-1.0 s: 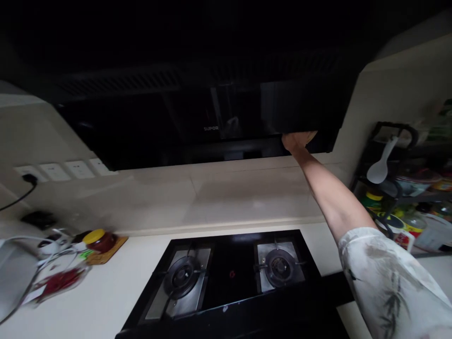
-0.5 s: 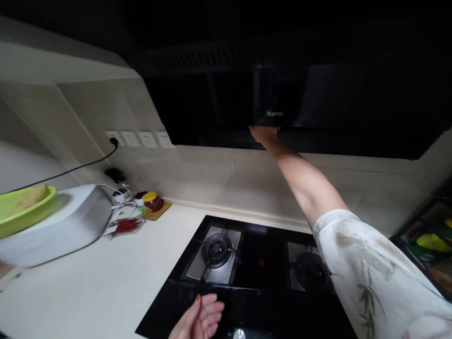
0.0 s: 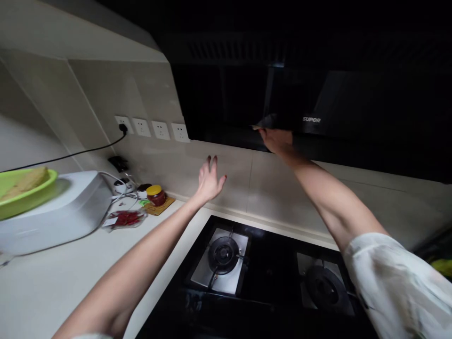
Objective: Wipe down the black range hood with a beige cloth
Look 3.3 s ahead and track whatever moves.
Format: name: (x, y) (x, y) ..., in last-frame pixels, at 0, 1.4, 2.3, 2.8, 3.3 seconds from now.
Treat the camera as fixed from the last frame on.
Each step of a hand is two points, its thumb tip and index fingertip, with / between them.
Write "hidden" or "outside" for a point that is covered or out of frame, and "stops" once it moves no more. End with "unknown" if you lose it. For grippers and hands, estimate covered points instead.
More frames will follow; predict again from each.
beige cloth: (281, 135) (216, 123) (203, 122) (270, 131) (395, 154)
left hand: (224, 176)/(214, 159) (206, 161)/(206, 133) (204, 161)/(206, 132) (202, 159)/(203, 133) (221, 167)/(211, 149)
right hand: (263, 128)/(265, 126) (214, 124)/(221, 118) (197, 126)/(203, 123) (268, 139)/(273, 131) (373, 155)/(371, 144)

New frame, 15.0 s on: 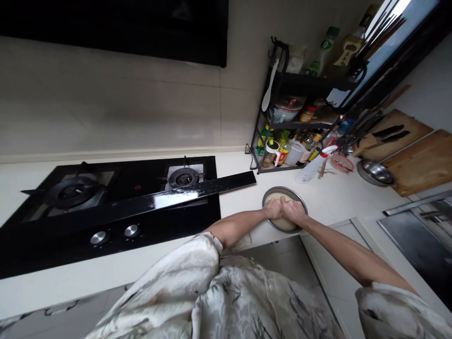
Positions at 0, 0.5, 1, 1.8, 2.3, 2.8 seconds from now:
beige cloth: (282, 201) (285, 208) (279, 201) (221, 190) (182, 184) hidden
left hand: (286, 216)/(283, 211) (292, 213)/(288, 211) (290, 210)/(285, 206) (212, 185)/(210, 179) (178, 184)/(178, 176) (87, 234)/(86, 233)
right hand: (284, 207)/(283, 202) (286, 209)/(284, 205) (288, 203)/(284, 196) (227, 175)/(232, 180) (170, 185)/(182, 180) unknown

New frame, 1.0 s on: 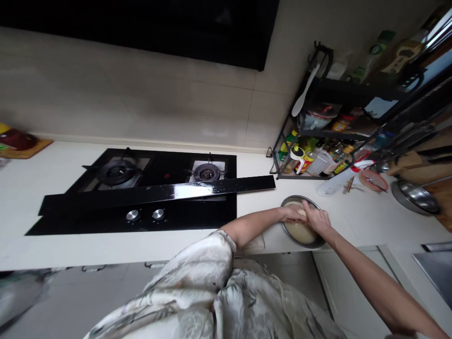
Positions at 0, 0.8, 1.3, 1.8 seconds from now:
beige cloth: (297, 210) (241, 189) (206, 178) hidden
left hand: (309, 221)/(304, 217) (233, 184)/(232, 178) (203, 177)/(204, 170) (125, 210)/(124, 209)
right hand: (307, 214)/(303, 205) (249, 176)/(252, 181) (196, 178)/(205, 174) unknown

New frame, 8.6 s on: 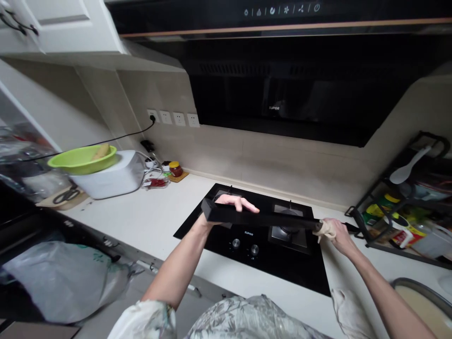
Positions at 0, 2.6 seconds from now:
long black grease tray: (272, 219) (253, 225)
left hand: (242, 215)/(235, 211) (212, 217)/(211, 194)
right hand: (324, 230)/(319, 225) (309, 236)/(314, 233)

